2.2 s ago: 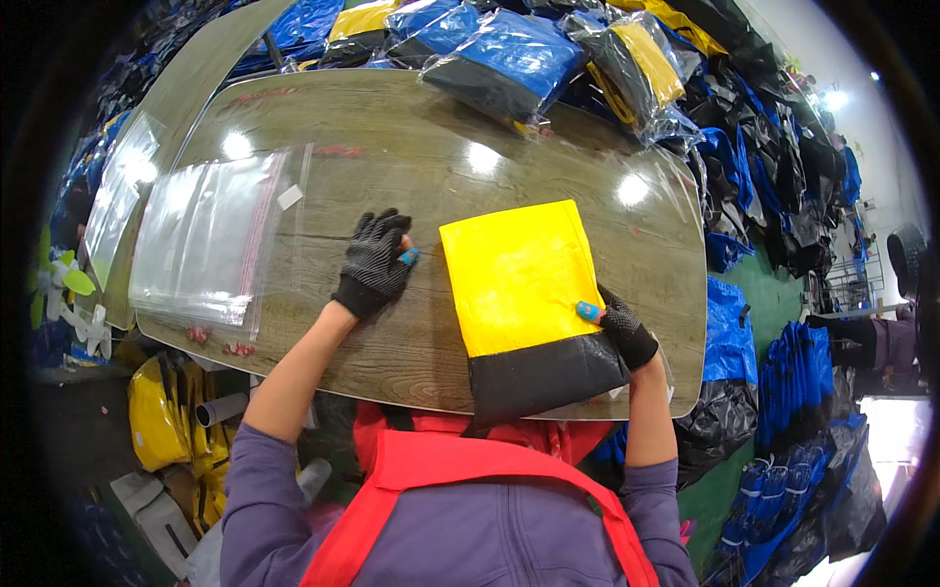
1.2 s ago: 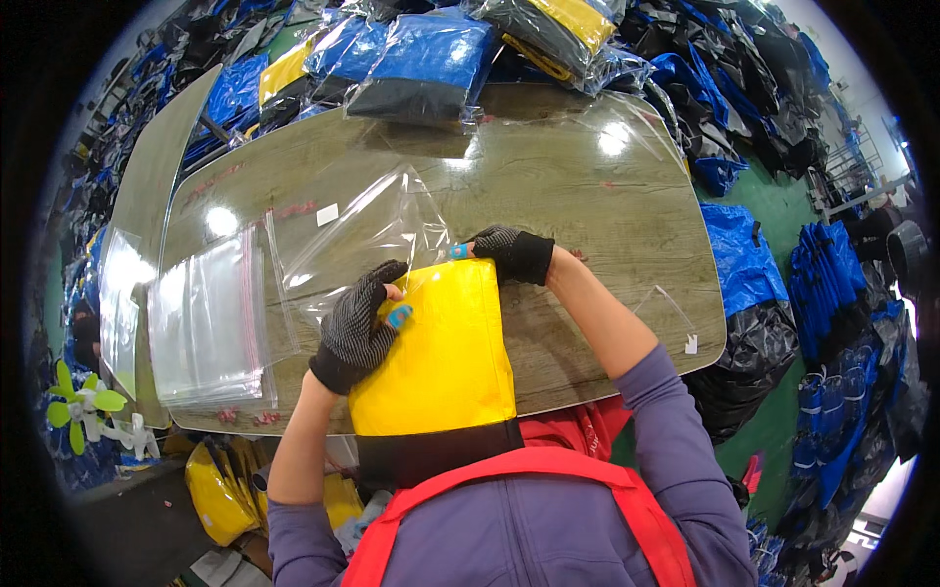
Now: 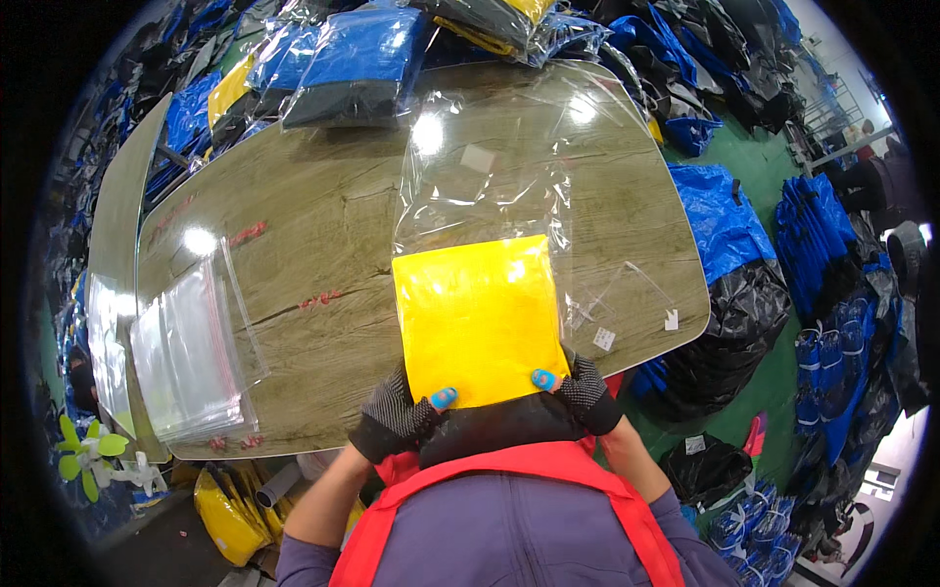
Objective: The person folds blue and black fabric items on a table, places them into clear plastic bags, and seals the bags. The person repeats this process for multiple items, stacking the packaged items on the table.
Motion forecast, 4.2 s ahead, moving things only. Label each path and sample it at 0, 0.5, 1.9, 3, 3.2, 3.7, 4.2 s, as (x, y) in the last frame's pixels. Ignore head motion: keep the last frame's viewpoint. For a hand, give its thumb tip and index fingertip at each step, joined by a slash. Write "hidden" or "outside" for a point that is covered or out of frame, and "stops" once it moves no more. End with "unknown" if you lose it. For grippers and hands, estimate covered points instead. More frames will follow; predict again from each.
folded yellow and black fabric bag: (482, 340) (469, 351) (494, 337) (486, 316) (482, 337) (490, 318) (493, 307)
clear plastic bag: (482, 205) (475, 260) (494, 337) (490, 311) (483, 329) (493, 273) (498, 271)
left hand: (429, 396)/(421, 367) (387, 367)/(389, 356) (459, 403)/(455, 339) (395, 236)/(381, 191) (400, 259)/(395, 234) (406, 117)/(410, 127) (467, 219)/(473, 196)
right hand: (534, 387)/(531, 357) (535, 394)/(541, 380) (546, 360)/(541, 310) (555, 232)/(533, 214) (536, 271)/(518, 240) (564, 128)/(560, 123) (558, 176)/(530, 175)

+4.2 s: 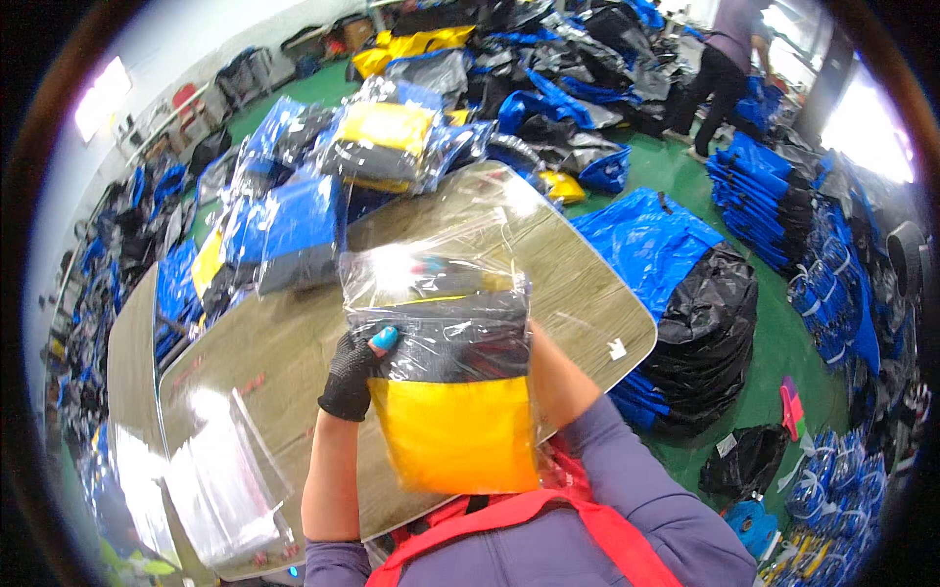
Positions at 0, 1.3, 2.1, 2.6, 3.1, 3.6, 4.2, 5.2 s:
folded yellow and black fabric bag: (452, 396) (458, 437) (450, 435) (441, 439) (416, 429) (297, 142) stops
clear plastic bag: (446, 367) (450, 418) (445, 418) (441, 436) (416, 423) (297, 142) stops
blue and black fabric bag: (673, 276) (673, 276) (673, 276) (673, 276) (670, 279) (662, 286) (491, 240) (405, 333)
thin adhesive liner strip: hidden (379, 315) (403, 268) (403, 268) (403, 268) (403, 268) hidden hidden
left hand: (395, 335)/(399, 317) (357, 326)/(371, 320) (325, 328)/(348, 324) (345, 405)/(358, 398) (347, 394)/(358, 383) (305, 329)/(322, 319) (341, 269)/(379, 275) (282, 355)/(260, 341)
right hand: (461, 278)/(441, 285) (370, 314)/(372, 309) (450, 276)/(448, 279) (507, 368)/(479, 355) (652, 324)/(654, 314) (617, 333)/(620, 324) (577, 404)/(552, 387) (581, 241)/(596, 230)

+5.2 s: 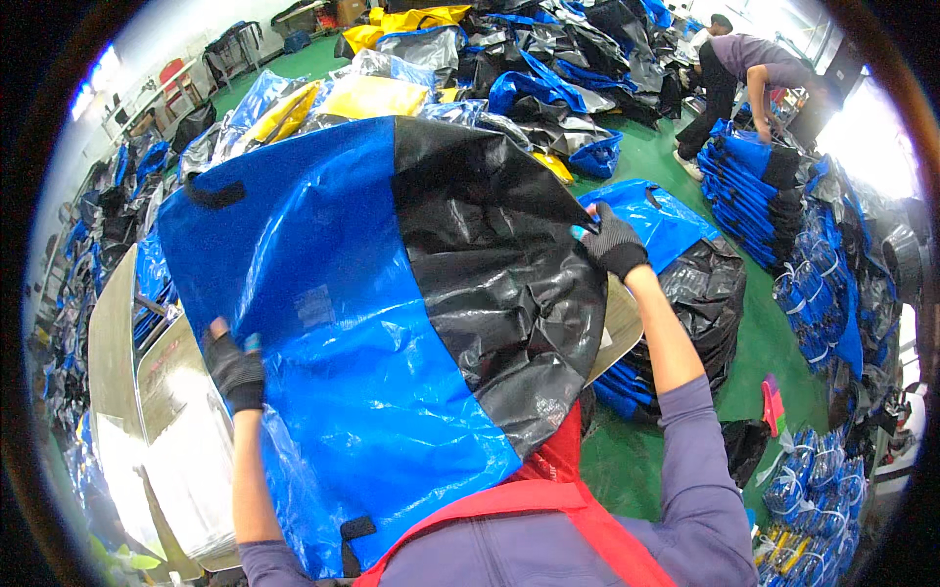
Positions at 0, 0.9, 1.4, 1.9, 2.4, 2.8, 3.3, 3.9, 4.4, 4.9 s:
blue and black fabric bag: (385, 316) (408, 311) (420, 286) (405, 338) (367, 392) (340, 391) (399, 368) (402, 326) (406, 316) (409, 353)
left hand: (259, 339)/(236, 324) (484, 319)/(493, 289) (417, 357)/(414, 320) (488, 357)/(502, 324) (249, 549)/(239, 534) (230, 558)/(228, 550) (556, 493)/(591, 458) (225, 293)/(226, 294) (450, 306)/(453, 262) (157, 310)/(156, 292)
right hand: (571, 226)/(587, 215) (578, 288)/(568, 289) (442, 332)/(454, 308) (538, 362)/(525, 333) (500, 325)/(488, 279) (545, 306)/(510, 258) (440, 279)/(456, 226) (496, 257)/(481, 222) (453, 166)/(449, 152) (496, 312)/(475, 286)

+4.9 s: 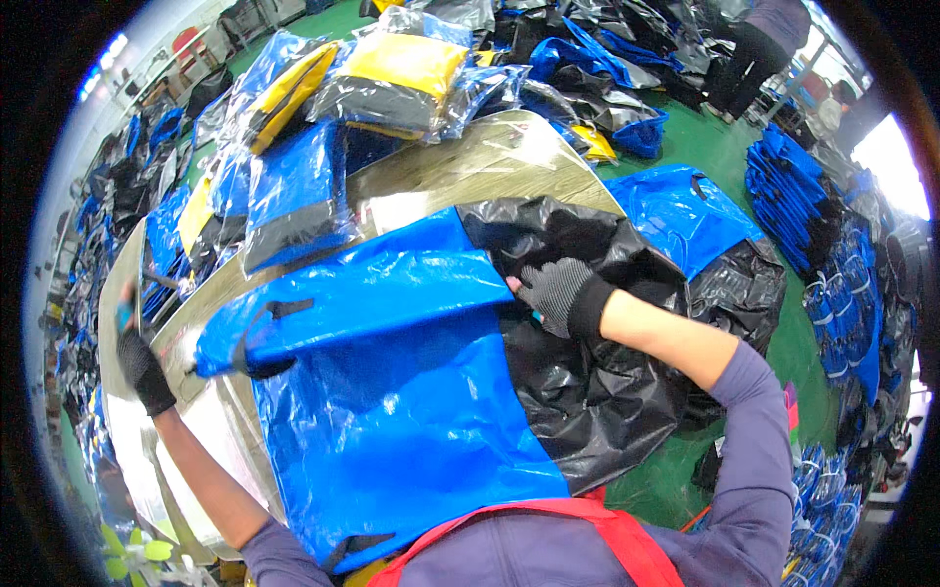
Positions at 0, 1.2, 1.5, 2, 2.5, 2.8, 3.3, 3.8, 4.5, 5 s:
blue and black fabric bag: (441, 367) (487, 353) (464, 343) (415, 367) (422, 377) (435, 360) (444, 366) (465, 386) (440, 396) (463, 383)
left hand: (154, 312)/(153, 289) (571, 364)/(594, 321) (551, 375)/(575, 352) (284, 507)/(272, 491) (327, 426)/(298, 382) (445, 401)/(426, 349) (482, 354)/(482, 309) (519, 409)/(534, 367) (256, 475)/(256, 454) (299, 414)/(305, 397)
right hand: (538, 315)/(516, 282) (637, 427)/(625, 412) (572, 327)/(578, 306) (572, 321)/(596, 301) (548, 334)/(574, 300) (575, 306)/(599, 286) (569, 307)/(573, 258) (556, 366)/(556, 347) (543, 290)/(565, 288) (569, 301)/(580, 300)

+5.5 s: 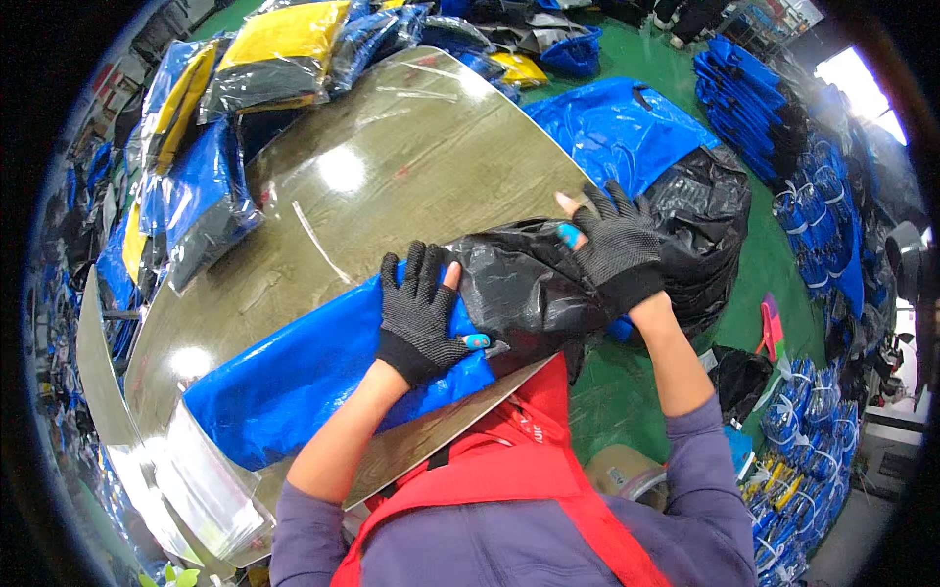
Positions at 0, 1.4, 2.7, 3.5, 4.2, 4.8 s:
blue and black fabric bag: (411, 338) (347, 359) (356, 360) (404, 308) (411, 315) (419, 236)
left hand: (490, 338)/(457, 258) (411, 367)/(396, 316) (247, 418)/(222, 413) (438, 343)/(439, 273) (450, 307)/(462, 249) (354, 267)/(379, 249)
right hand: (547, 237)/(545, 199) (433, 333)/(446, 269) (327, 383)/(302, 331) (382, 394)/(360, 372) (422, 300)/(441, 222) (489, 260)/(492, 220)

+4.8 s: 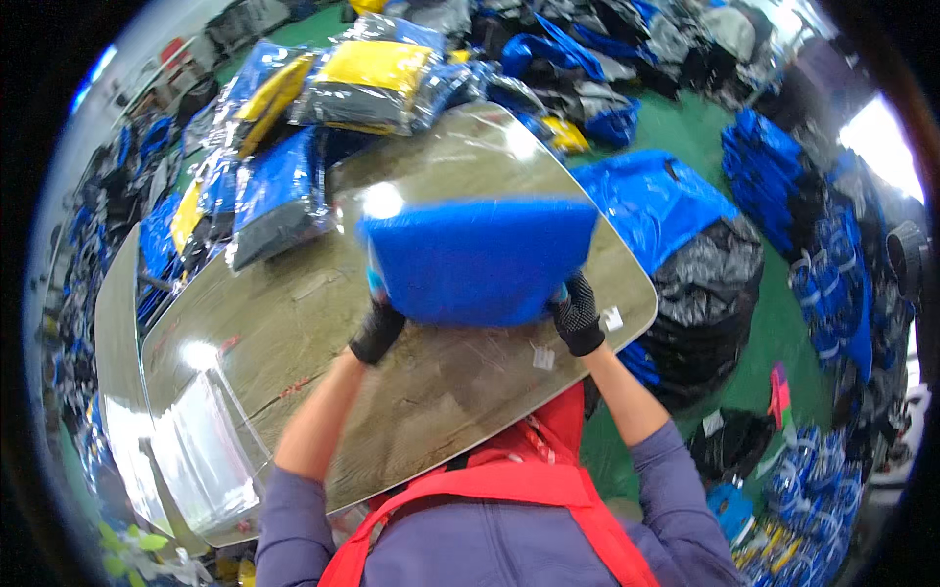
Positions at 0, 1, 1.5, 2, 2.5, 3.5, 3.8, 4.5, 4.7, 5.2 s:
blue and black fabric bag: (477, 261) (442, 322) (458, 359) (461, 360) (458, 360) (377, 443) (381, 445) (377, 436) (410, 419) (437, 416)
clear plastic bag: (203, 448) (283, 378) (283, 363) (287, 362) (295, 367) (295, 343) (294, 345) (319, 338) (359, 308) (411, 290)
left hand: (419, 275)/(439, 268) (337, 388)/(324, 382) (343, 375)/(335, 373) (344, 372)/(333, 367) (336, 365)/(330, 366) (352, 424)/(323, 392) (323, 421)/(294, 401) (323, 434)/(292, 404) (390, 464)/(359, 423) (367, 411)/(367, 411)
right hand: (533, 290)/(538, 259) (479, 302)/(480, 269) (486, 326)/(485, 300) (486, 324)/(484, 304) (483, 325)/(482, 302) (373, 326)/(381, 331) (393, 347)/(400, 356) (395, 381)/(396, 361) (438, 410)/(442, 369) (474, 408)/(491, 402)

